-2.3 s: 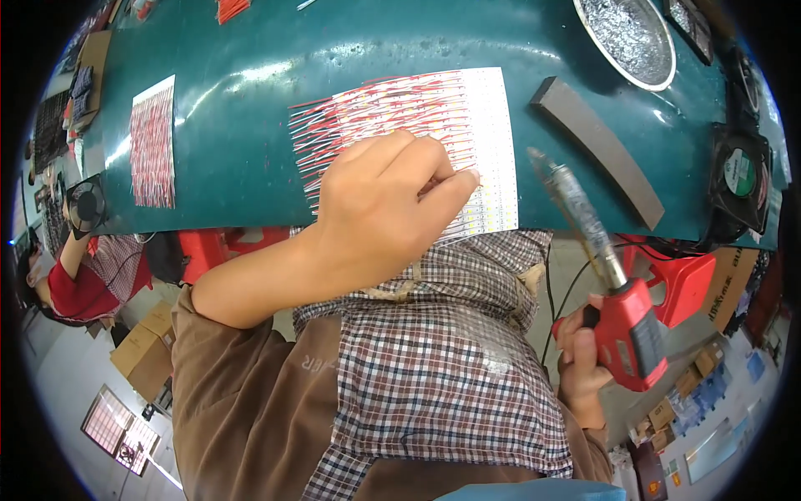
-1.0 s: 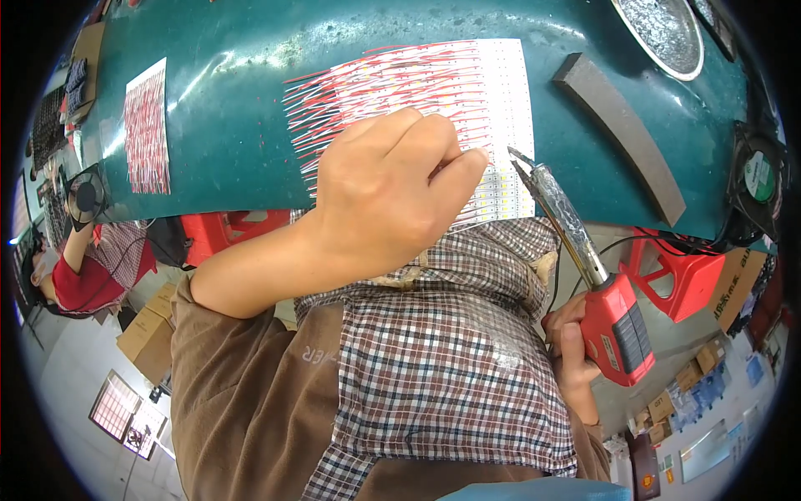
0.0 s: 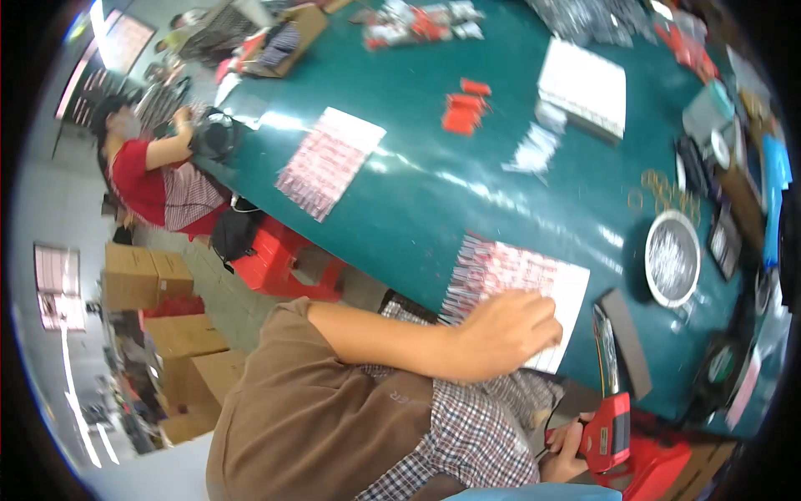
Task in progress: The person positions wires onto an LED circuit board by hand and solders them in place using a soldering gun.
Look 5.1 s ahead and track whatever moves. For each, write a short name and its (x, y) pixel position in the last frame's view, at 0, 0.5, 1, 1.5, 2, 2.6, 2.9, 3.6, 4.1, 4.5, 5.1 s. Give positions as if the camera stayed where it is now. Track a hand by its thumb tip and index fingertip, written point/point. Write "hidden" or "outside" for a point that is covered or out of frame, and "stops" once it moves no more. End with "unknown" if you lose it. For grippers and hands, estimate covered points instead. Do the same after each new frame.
red soldering gun: (611, 411) (624, 363) (626, 364) (651, 347) (632, 384) (611, 388) (628, 384) (717, 342) (733, 323) (716, 349) (708, 352)
left hand: (541, 346)/(543, 337) (535, 374)/(533, 364) (527, 382)/(525, 370) (536, 379)/(532, 363) (538, 388)/(535, 375) (526, 387)/(524, 376) (514, 370)/(518, 360) (508, 358)/(509, 346) (508, 353)/(512, 342) (504, 349)/(507, 341) (508, 353)/(514, 344)
right hand: (572, 423)/(585, 414) (558, 376)/(595, 356) (550, 375)/(600, 356) (553, 388)/(565, 350) (537, 384)/(581, 355) (539, 392)/(582, 379) (562, 392)/(597, 379) (664, 367)/(693, 340) (684, 351)/(707, 318) (672, 373)/(693, 342) (679, 371)/(683, 347)

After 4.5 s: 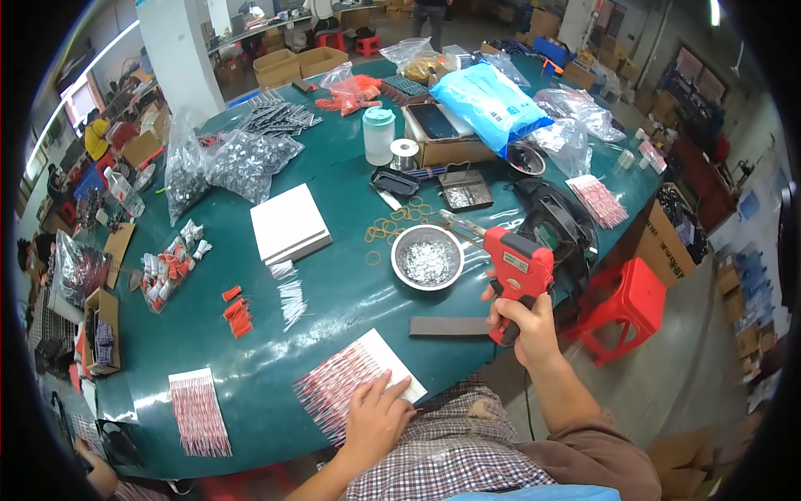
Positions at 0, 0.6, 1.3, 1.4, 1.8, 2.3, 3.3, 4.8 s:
red soldering gun: (512, 253) (518, 256) (505, 259) (502, 257) (462, 289) (465, 304) (473, 298) (530, 382)
left hand: (411, 413)/(405, 408) (412, 413)/(405, 406) (370, 403)/(364, 398) (363, 402)/(358, 397) (355, 399)/(352, 395) (356, 399)/(354, 393) (358, 399)/(356, 395) (378, 397)/(383, 386)
right hand: (500, 303)/(493, 273) (515, 290)/(502, 277) (506, 287)/(493, 280) (504, 288)/(492, 281) (489, 311)/(480, 289) (498, 313)/(480, 294) (496, 309)/(484, 290) (513, 421)/(508, 402)

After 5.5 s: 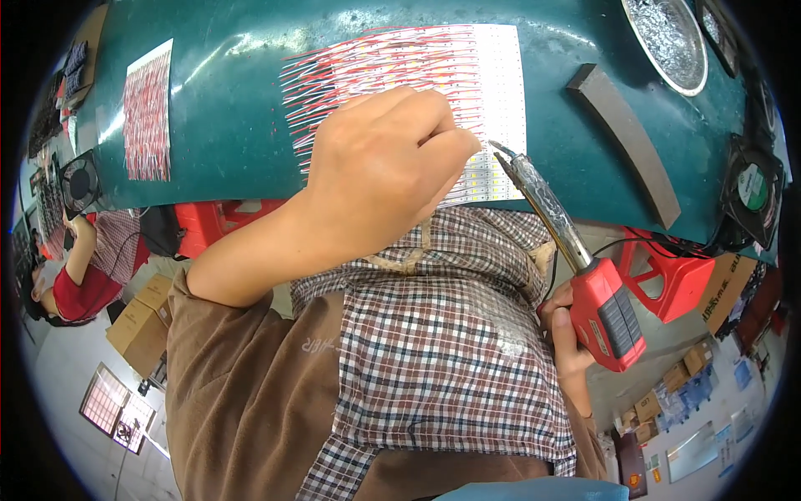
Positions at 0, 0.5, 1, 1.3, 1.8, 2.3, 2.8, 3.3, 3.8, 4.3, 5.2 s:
red soldering gun: (598, 288) (598, 286) (603, 291) (602, 296) (600, 295) (609, 302) (615, 293) (618, 286) stops
bunch of short red wires: hidden hidden hidden hidden hidden hidden hidden outside outside outside (267, 19)
left hand: (448, 153)/(469, 144) (445, 153)/(465, 144) (446, 150)/(465, 143) (452, 158)/(470, 151) (459, 156)/(473, 151) (456, 157)/(469, 151) (464, 160)/(469, 149) outside outside outside (263, 27)/(265, 17)
right hand: (553, 308)/(555, 300) (556, 306)/(556, 298) (558, 312)/(560, 296) (557, 317)/(566, 294) (556, 315)/(556, 307) (555, 317)/(558, 312) (567, 309)/(573, 300) (573, 306)/(577, 299) (573, 302)/(575, 295) stops

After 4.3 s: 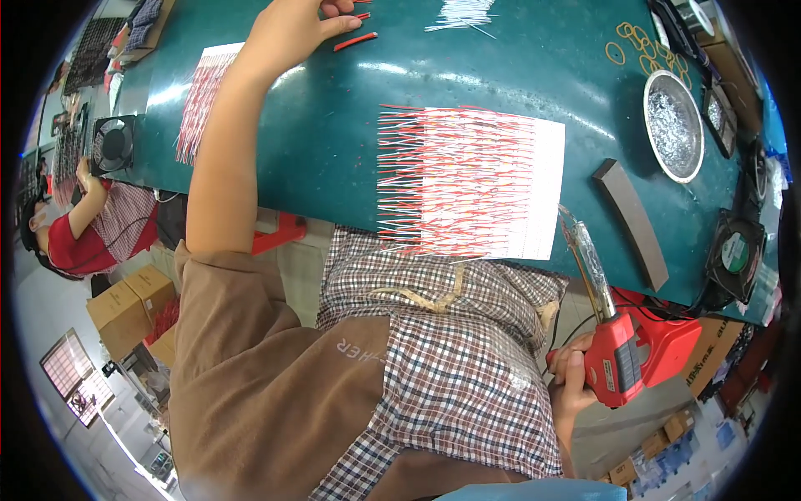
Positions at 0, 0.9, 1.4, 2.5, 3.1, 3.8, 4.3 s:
red soldering gun: (611, 334) (613, 338) (620, 332) (590, 342) (621, 338) (638, 301) (639, 324)
bunch of short red wires: (359, 15) (358, 57) (512, 220) (519, 233) (538, 242) (539, 251) (528, 236)
left hand: (353, 18)/(342, 13) (355, 65)/(355, 54) (503, 225)/(503, 215) (493, 228)/(515, 222) (510, 244)/(529, 232) (527, 264)/(528, 249) (495, 236)/(515, 224)
right hand: (574, 348)/(578, 344) (574, 352)/(577, 343) (578, 347)/(581, 337) (551, 362)/(560, 341) (561, 355)/(580, 331) (549, 320)/(587, 282) (559, 348)/(596, 312)

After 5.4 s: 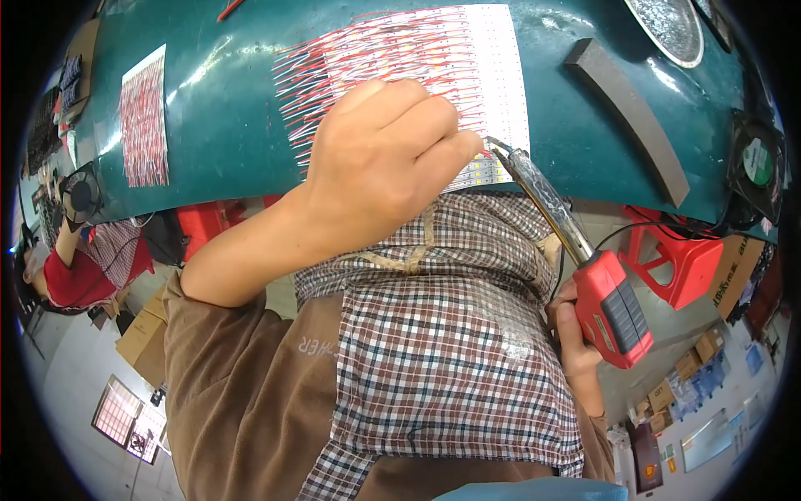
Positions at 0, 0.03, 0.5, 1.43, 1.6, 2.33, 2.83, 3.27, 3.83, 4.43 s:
red soldering gun: (601, 281) (601, 281) (613, 290) (603, 285) (603, 285) (621, 294) (606, 293) (602, 292) (610, 296) (605, 298)
left hand: (449, 155)/(472, 139) (450, 154)/(472, 139) (449, 155)/(475, 140) (452, 159)/(476, 146) (451, 159)/(475, 146) (440, 167)/(484, 150) (440, 167)/(478, 154) stops
right hand: (560, 306)/(564, 284) (561, 306)/(564, 285) (561, 313)/(570, 293) (557, 317)/(562, 294) (558, 316)/(563, 294) (570, 315)/(574, 309) (560, 319)/(564, 301) (552, 319)/(556, 304) stops

